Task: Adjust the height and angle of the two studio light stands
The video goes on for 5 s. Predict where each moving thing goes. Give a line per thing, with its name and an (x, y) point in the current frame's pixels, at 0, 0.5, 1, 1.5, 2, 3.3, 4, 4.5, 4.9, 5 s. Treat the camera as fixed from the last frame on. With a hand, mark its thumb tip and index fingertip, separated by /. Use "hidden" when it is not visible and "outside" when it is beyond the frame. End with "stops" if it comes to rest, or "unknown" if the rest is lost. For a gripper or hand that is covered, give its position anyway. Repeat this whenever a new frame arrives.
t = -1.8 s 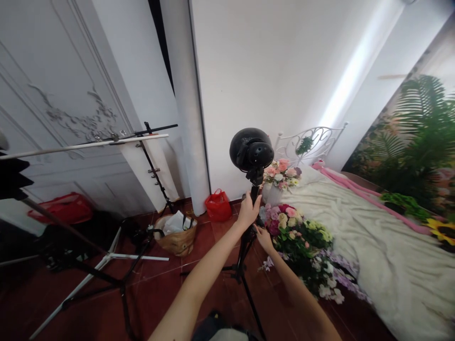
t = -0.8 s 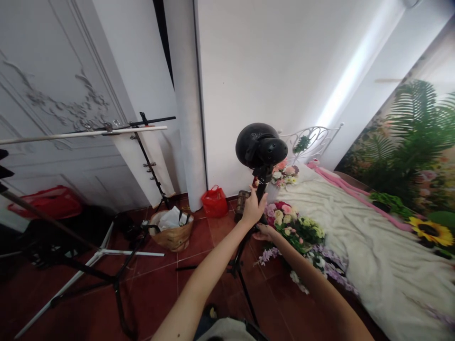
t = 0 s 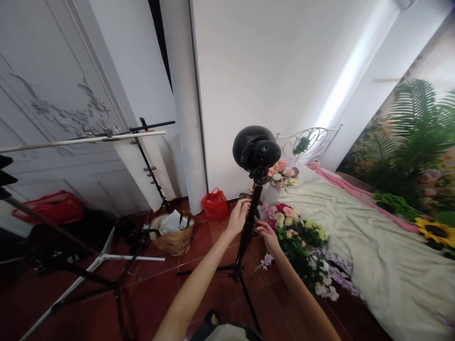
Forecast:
light stand with round black lamp: (254, 202) (255, 199) (258, 184) (261, 177) stops
left hand: (246, 205)/(250, 201) (248, 241)/(249, 226) (255, 224)/(252, 228) stops
right hand: (259, 232)/(259, 223) (240, 222)/(243, 222) (245, 188)/(248, 189) (248, 178)/(252, 180) (259, 218)/(257, 216) (257, 224)/(258, 226) (257, 232)/(254, 229) unknown

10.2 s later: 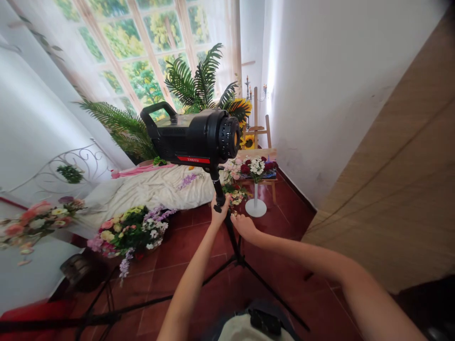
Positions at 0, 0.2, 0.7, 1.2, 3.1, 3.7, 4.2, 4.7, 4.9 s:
light stand with red-striped black LED light: (221, 201) (221, 202) (221, 203) (220, 203) (209, 145) (210, 146) (209, 140) stops
left hand: (230, 197)/(227, 200) (231, 197)/(227, 201) (230, 201)/(227, 204) (230, 203)/(226, 204) (226, 200)/(225, 201) (226, 200)/(226, 206) stops
right hand: (234, 223)/(234, 222) (230, 223)/(236, 226) (229, 226)/(232, 230) (228, 239)/(227, 223) (186, 154)/(194, 163) (208, 190)/(213, 183) (226, 226)/(230, 219) (231, 224)/(233, 230) (228, 233)/(233, 229)

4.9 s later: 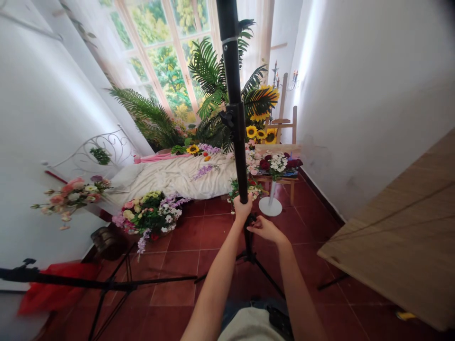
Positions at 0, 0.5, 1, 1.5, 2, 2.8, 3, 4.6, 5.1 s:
light stand with red-striped black LED light: (238, 127) (238, 125) (238, 127) (237, 127) (237, 128) (239, 127) (238, 126) (239, 182) hidden
right hand: (249, 229)/(255, 225) (251, 212)/(252, 226) (257, 211)/(257, 221) (251, 223)/(252, 215) (251, 217)/(257, 214) (253, 213)/(255, 230) (254, 211)/(254, 230) (236, 227)/(242, 235) unknown

